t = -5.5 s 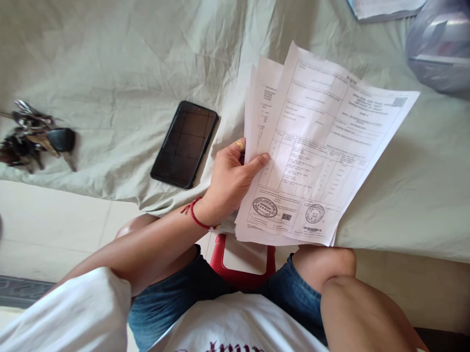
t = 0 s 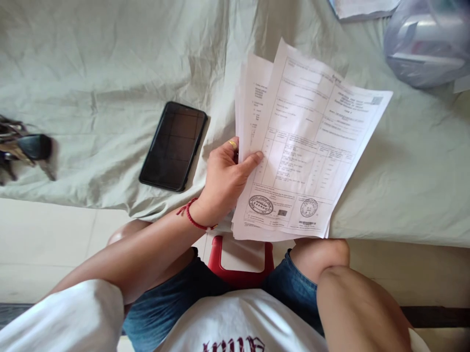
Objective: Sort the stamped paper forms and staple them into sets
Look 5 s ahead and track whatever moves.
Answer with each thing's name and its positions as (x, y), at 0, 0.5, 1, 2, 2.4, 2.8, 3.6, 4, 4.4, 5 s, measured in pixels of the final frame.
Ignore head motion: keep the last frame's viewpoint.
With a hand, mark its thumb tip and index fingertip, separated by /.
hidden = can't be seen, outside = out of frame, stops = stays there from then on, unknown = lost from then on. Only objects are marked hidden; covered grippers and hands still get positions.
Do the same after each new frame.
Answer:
stack of stamped paper forms: (297, 149) (296, 151) (293, 161) (323, 147) (357, 150) (345, 143) (323, 152) (333, 151) (314, 161) (315, 162)
left hand: (271, 152)/(259, 149) (266, 151)/(259, 144) (266, 151)/(258, 143) (249, 133)/(242, 144) (250, 131)/(248, 142) (249, 125)/(249, 138) (254, 135)/(250, 140) (248, 135)/(246, 141) (247, 136)/(247, 142) (245, 136)/(244, 150)

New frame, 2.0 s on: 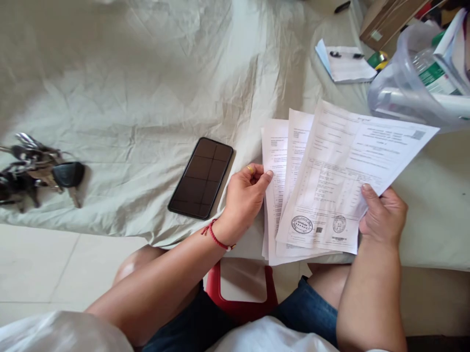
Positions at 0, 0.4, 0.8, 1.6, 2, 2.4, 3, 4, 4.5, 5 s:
stack of stamped paper forms: (334, 183) (364, 189) (353, 182) (336, 188) (343, 187) (327, 194) (328, 196) (321, 195) (313, 192) (329, 198)
right hand: (359, 184)/(367, 178) (393, 189)/(401, 175) (380, 188)/(383, 179) (362, 189)/(363, 180) (383, 188)/(385, 192) (372, 189)/(373, 190) (371, 194)/(371, 199) (357, 187)/(357, 191) (354, 184)/(353, 179) (362, 190)/(362, 194)

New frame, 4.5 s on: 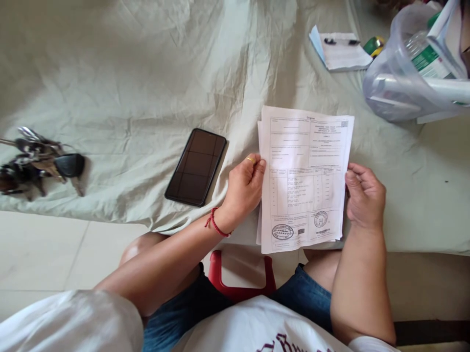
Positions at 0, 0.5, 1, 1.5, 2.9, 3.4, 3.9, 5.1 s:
stack of stamped paper forms: (304, 179) (319, 184) (314, 183) (310, 186) (384, 132) (385, 106) (366, 107) (316, 219)
left hand: (266, 160)/(262, 173) (261, 155)/(257, 160) (276, 163)/(269, 169) (273, 172)/(272, 175) (298, 191)/(283, 180) (292, 194)/(286, 179) (297, 194)/(291, 182) (297, 184)/(291, 202)
right hand: (344, 171)/(345, 167) (352, 176)/(353, 181) (345, 175)/(345, 181) (338, 178)/(340, 166) (334, 191)/(345, 167) (327, 191)/(332, 169) (349, 187)/(346, 162) (346, 182)/(336, 181)

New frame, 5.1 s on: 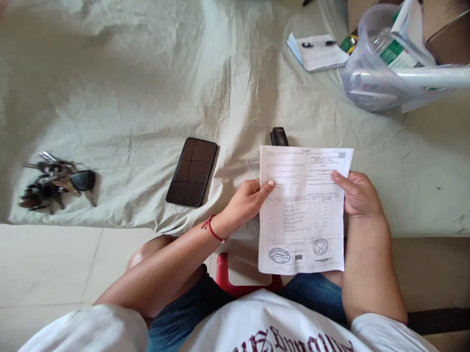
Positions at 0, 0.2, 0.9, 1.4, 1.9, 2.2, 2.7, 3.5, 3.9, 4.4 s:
stack of stamped paper forms: (303, 208) (306, 209) (312, 212) (313, 212) (312, 211) (311, 210) (311, 209) stops
left hand: (280, 177)/(279, 195) (270, 173)/(267, 184) (270, 180)/(271, 177) (269, 179)/(276, 183) (263, 175)/(272, 178) (261, 170)/(269, 163) (265, 164)/(272, 166) (281, 160)/(293, 159) (279, 161)/(291, 162) (281, 163)/(290, 162)
right hand: (328, 171)/(322, 172) (329, 174)/(323, 178) (333, 182)/(328, 187) (334, 181)/(327, 185) (331, 178)/(327, 182) (329, 177)/(325, 180) (329, 174)/(327, 179) (333, 174)/(329, 178) stops

